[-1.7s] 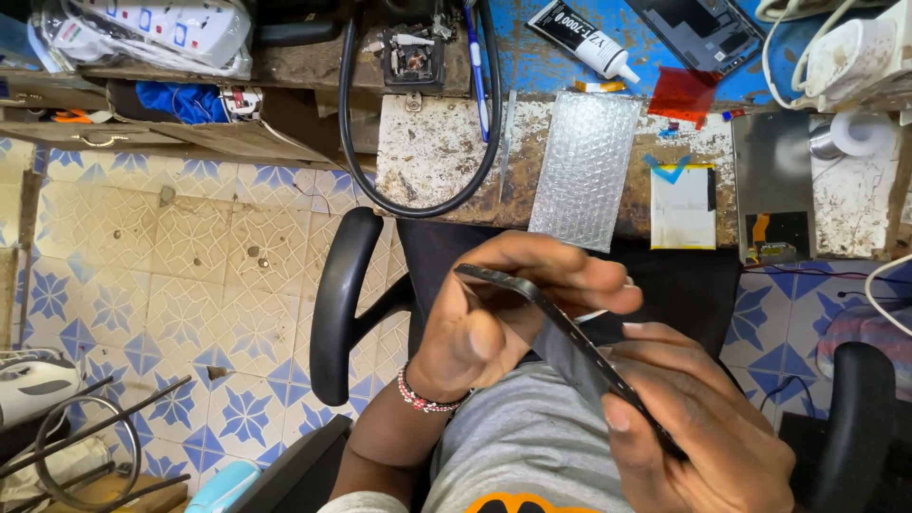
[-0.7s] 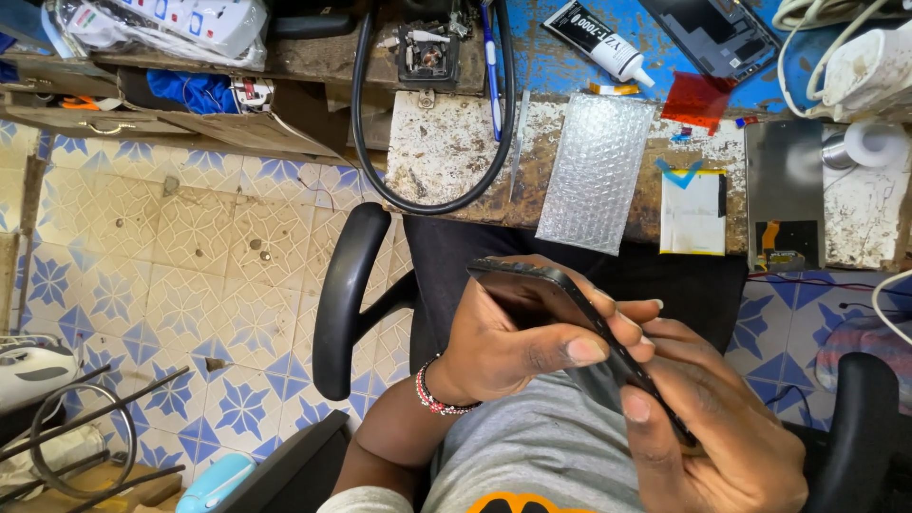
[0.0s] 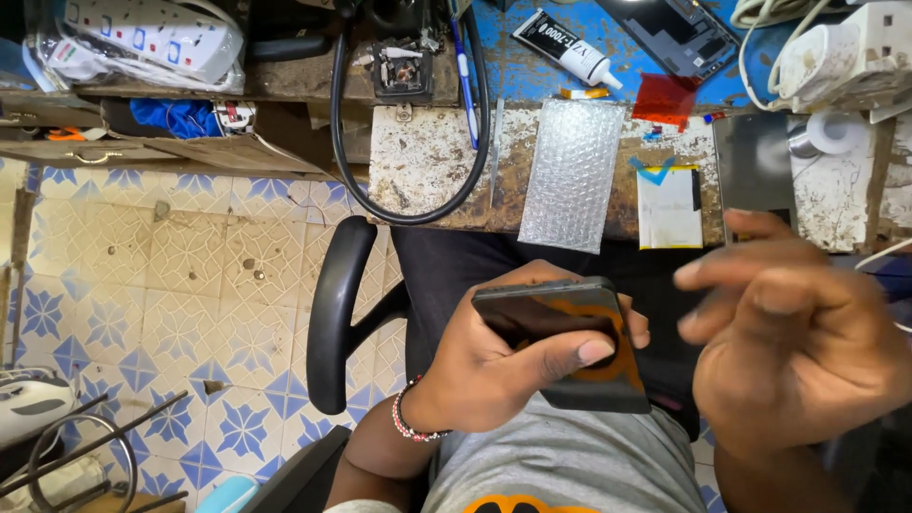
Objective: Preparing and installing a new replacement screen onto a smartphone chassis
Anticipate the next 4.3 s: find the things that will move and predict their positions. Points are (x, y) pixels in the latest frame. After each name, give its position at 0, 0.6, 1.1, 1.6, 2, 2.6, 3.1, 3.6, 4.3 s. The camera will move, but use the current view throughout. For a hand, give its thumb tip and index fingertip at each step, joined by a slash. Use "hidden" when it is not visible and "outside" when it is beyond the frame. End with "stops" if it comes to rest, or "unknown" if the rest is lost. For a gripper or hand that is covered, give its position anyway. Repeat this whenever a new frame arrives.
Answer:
black smartphone with open back: (566, 342) (558, 340) (538, 328) (503, 305) (494, 297) (480, 278) (521, 288) (525, 302) (514, 283)
left hand: (603, 345)/(614, 307) (589, 328)/(604, 305) (555, 304)/(579, 292) (501, 270)/(519, 245) (493, 268)/(509, 237) (463, 246)/(476, 207) (496, 245)/(512, 211) (490, 262)/(509, 224) (574, 331)/(590, 301)
right hand: (781, 285)/(760, 289) (627, 342)/(614, 255) (621, 393)/(608, 314) (622, 468)/(603, 370) (603, 462)/(593, 361) (644, 461)/(610, 382) (608, 390)/(590, 369) (611, 400)/(596, 380) (644, 384)/(594, 348)

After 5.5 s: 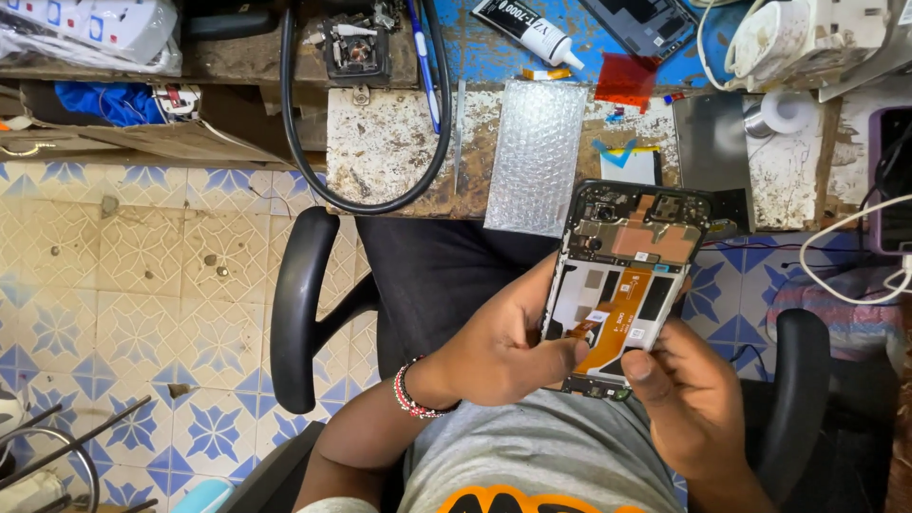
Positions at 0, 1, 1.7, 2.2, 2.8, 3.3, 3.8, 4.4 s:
black smartphone with open back: (621, 289) (636, 306) (629, 304) (625, 303) (610, 289) (633, 309) (626, 305) (612, 307)
left hand: (592, 341)/(616, 270) (617, 337)/(654, 265) (611, 345)/(640, 253) (603, 348)/(631, 258) (588, 348)/(616, 240) (623, 363)/(649, 263) (607, 349)/(635, 267) (595, 334)/(617, 290)
right hand: (632, 357)/(606, 307) (635, 302)/(640, 289) (632, 312)/(634, 298) (660, 337)/(652, 312) (636, 494)/(621, 440) (634, 331)/(630, 312) (615, 291)/(627, 288) (619, 324)/(612, 310)

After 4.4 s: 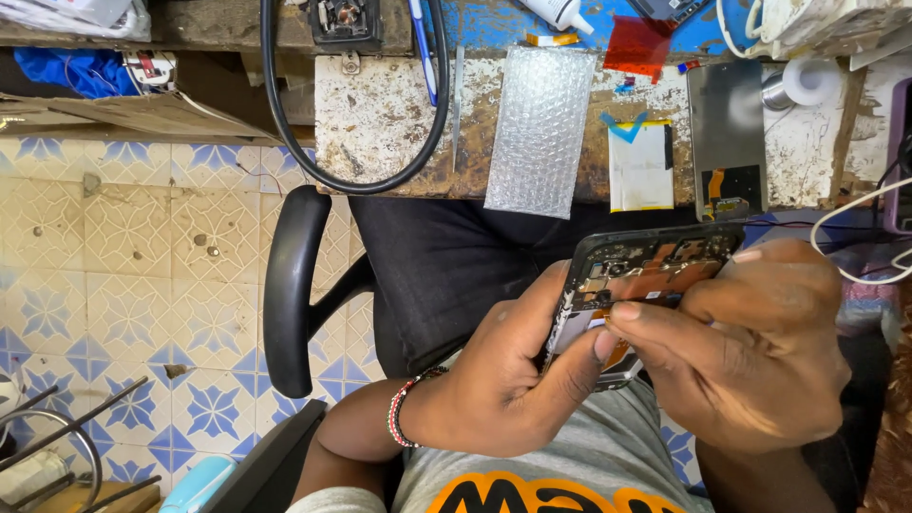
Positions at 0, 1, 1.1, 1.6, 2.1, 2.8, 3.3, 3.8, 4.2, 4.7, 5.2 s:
black smartphone with open back: (627, 304) (659, 302) (670, 323) (692, 377) (629, 321) (632, 321) (640, 324) (632, 311) (641, 317) stops
left hand: (610, 336)/(633, 285) (627, 332)/(652, 269) (629, 360)/(654, 287) (643, 404)/(692, 335) (587, 351)/(621, 275) (591, 351)/(649, 265) (613, 373)/(651, 255) (606, 356)/(625, 220) (631, 365)/(645, 248) (621, 364)/(641, 247) (616, 341)/(643, 256)
right hand: (633, 321)/(627, 306) (712, 338)/(710, 316) (757, 330)/(751, 341) (400, 308)/(376, 295) (497, 295)/(487, 289) (637, 325)/(644, 307) (639, 316)/(659, 305) (654, 354)/(666, 331) (638, 327)/(644, 305) (650, 313)/(655, 300) (635, 322)/(647, 309)

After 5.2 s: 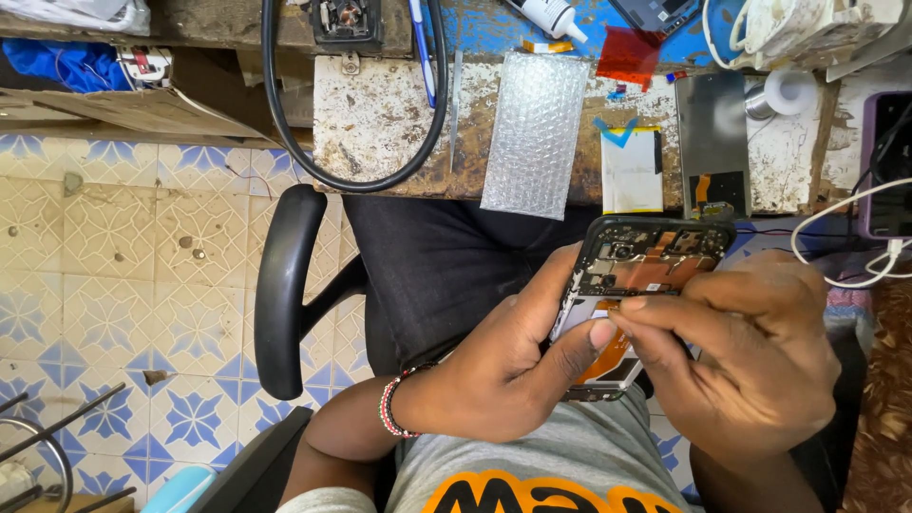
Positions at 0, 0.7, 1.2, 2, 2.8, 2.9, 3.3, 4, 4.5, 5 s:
black smartphone with open back: (628, 304) (619, 292) (611, 291) (612, 296) (602, 290) (603, 292) (601, 286) (611, 285) (632, 309) (616, 298)
left hand: (605, 324)/(630, 247) (596, 320)/(611, 233) (584, 302)/(624, 237) (575, 307)/(616, 246) (574, 309)/(606, 241) (573, 308)/(608, 251) (567, 310)/(606, 238) (601, 323)/(619, 239) (600, 320)/(652, 268) (584, 328)/(623, 256)
right hand: (623, 311)/(634, 298) (620, 331)/(620, 306) (618, 332)/(610, 315) (601, 312)/(618, 291) (595, 307)/(600, 297) (600, 309)/(605, 297) (601, 345)/(626, 304) (609, 316)/(596, 308) (610, 335)/(615, 328) (599, 339)/(593, 323)

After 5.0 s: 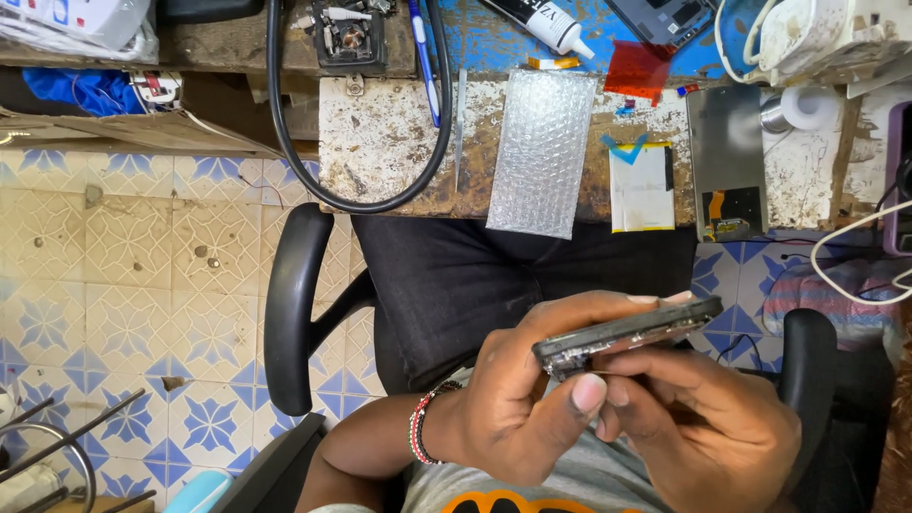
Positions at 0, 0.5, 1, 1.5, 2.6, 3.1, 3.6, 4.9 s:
black smartphone with open back: (627, 342) (638, 355) (645, 364) (657, 396) (639, 352) (644, 349) (638, 339) (640, 351)
left hand: (593, 385)/(634, 302) (607, 388)/(658, 314) (607, 389)/(659, 324) (577, 437)/(664, 358) (585, 386)/(647, 320) (615, 393)/(661, 313) (620, 393)/(657, 326) (620, 378)/(659, 329)
right hand: (610, 380)/(604, 360) (614, 375)/(611, 369) (624, 375)/(622, 363) (614, 382)/(627, 431) (602, 382)/(611, 372) (638, 368)/(758, 273) (623, 342)/(690, 271) (627, 351)/(699, 286)

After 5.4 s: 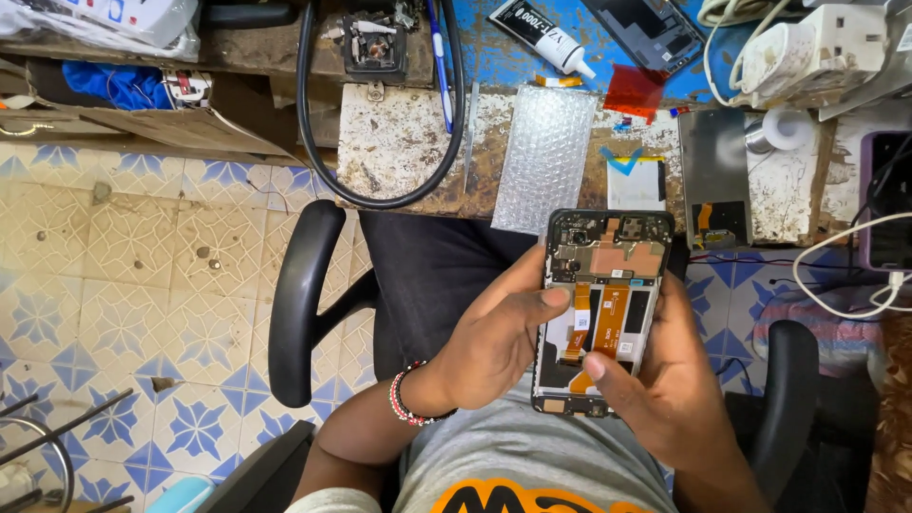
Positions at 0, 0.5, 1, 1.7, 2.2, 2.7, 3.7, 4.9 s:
black smartphone with open back: (600, 312) (599, 305) (604, 306) (605, 305) (602, 302) (600, 304) (618, 308) (623, 317)
left hand: (561, 283)/(613, 250) (595, 306)/(612, 251) (588, 297)/(609, 259) (591, 307)/(610, 259) (583, 297)/(613, 241) (572, 288)/(606, 259) (582, 331)/(625, 258) (608, 324)/(637, 267)
right hand: (591, 354)/(613, 258) (610, 341)/(617, 260) (625, 330)/(607, 262) (600, 336)/(604, 257) (579, 336)/(600, 256) (587, 344)/(604, 267) (593, 329)/(607, 287) (608, 324)/(610, 300)

